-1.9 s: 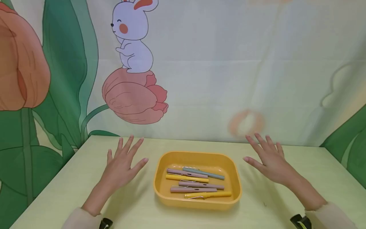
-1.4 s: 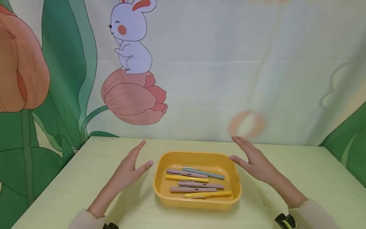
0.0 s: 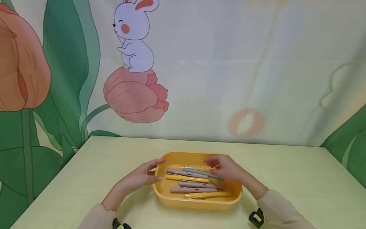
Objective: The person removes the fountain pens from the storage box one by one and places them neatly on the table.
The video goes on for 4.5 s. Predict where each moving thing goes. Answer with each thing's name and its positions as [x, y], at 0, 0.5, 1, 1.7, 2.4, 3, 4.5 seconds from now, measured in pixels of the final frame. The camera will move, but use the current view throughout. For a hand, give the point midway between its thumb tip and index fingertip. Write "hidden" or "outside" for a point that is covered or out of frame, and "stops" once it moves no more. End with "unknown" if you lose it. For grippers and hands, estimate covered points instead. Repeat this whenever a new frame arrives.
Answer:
teal fountain pen: [204, 173] [204, 173] [204, 174] [204, 164] [214, 159] [229, 159] [258, 164]
right hand: [205, 163] [206, 170] [205, 172] [205, 160] [215, 156] [228, 156] [253, 161]

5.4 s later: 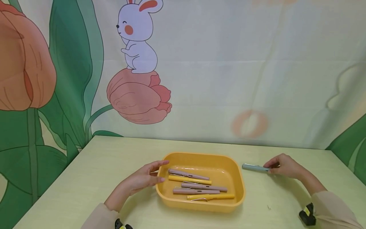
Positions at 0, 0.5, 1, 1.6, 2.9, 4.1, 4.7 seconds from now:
right hand: [259, 166] [258, 165] [258, 165] [258, 165] [242, 157] [205, 166] [197, 166]

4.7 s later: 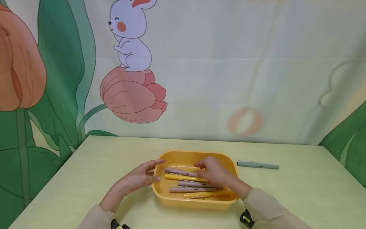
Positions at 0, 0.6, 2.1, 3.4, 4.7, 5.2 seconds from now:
pale pink fountain pen: [185, 173] [186, 173] [190, 169] [229, 157] [262, 163] [264, 168]
right hand: [193, 165] [192, 169] [195, 165] [231, 155] [261, 161] [262, 165]

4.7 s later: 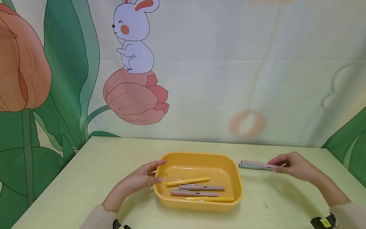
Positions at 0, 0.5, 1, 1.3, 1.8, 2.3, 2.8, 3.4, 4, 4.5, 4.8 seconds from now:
pale pink fountain pen: [264, 165] [266, 170] [263, 173] [263, 173] [262, 175] stops
right hand: [263, 163] [264, 168] [262, 170] [261, 170] [261, 172] [261, 173] [261, 174] [261, 174] [262, 172] [257, 166] [252, 164]

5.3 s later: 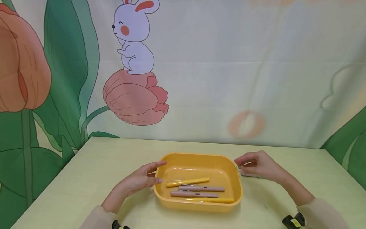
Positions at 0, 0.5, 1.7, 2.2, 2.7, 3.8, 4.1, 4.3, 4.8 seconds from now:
yellow fountain pen: [188, 182] [188, 182] [188, 182] [187, 183] [187, 183] [197, 179] [205, 177] [210, 175] [228, 173]
right hand: [233, 163] [214, 165] [192, 175] [189, 177] [190, 178] [201, 175] [207, 173] [212, 171] [229, 170]

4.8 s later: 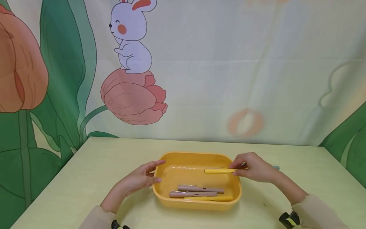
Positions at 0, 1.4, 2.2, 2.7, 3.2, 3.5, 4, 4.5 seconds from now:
yellow fountain pen: [227, 170] [262, 175] [269, 180] [267, 182] stops
right hand: [227, 168] [259, 172] [265, 177] [264, 179] [261, 179] stops

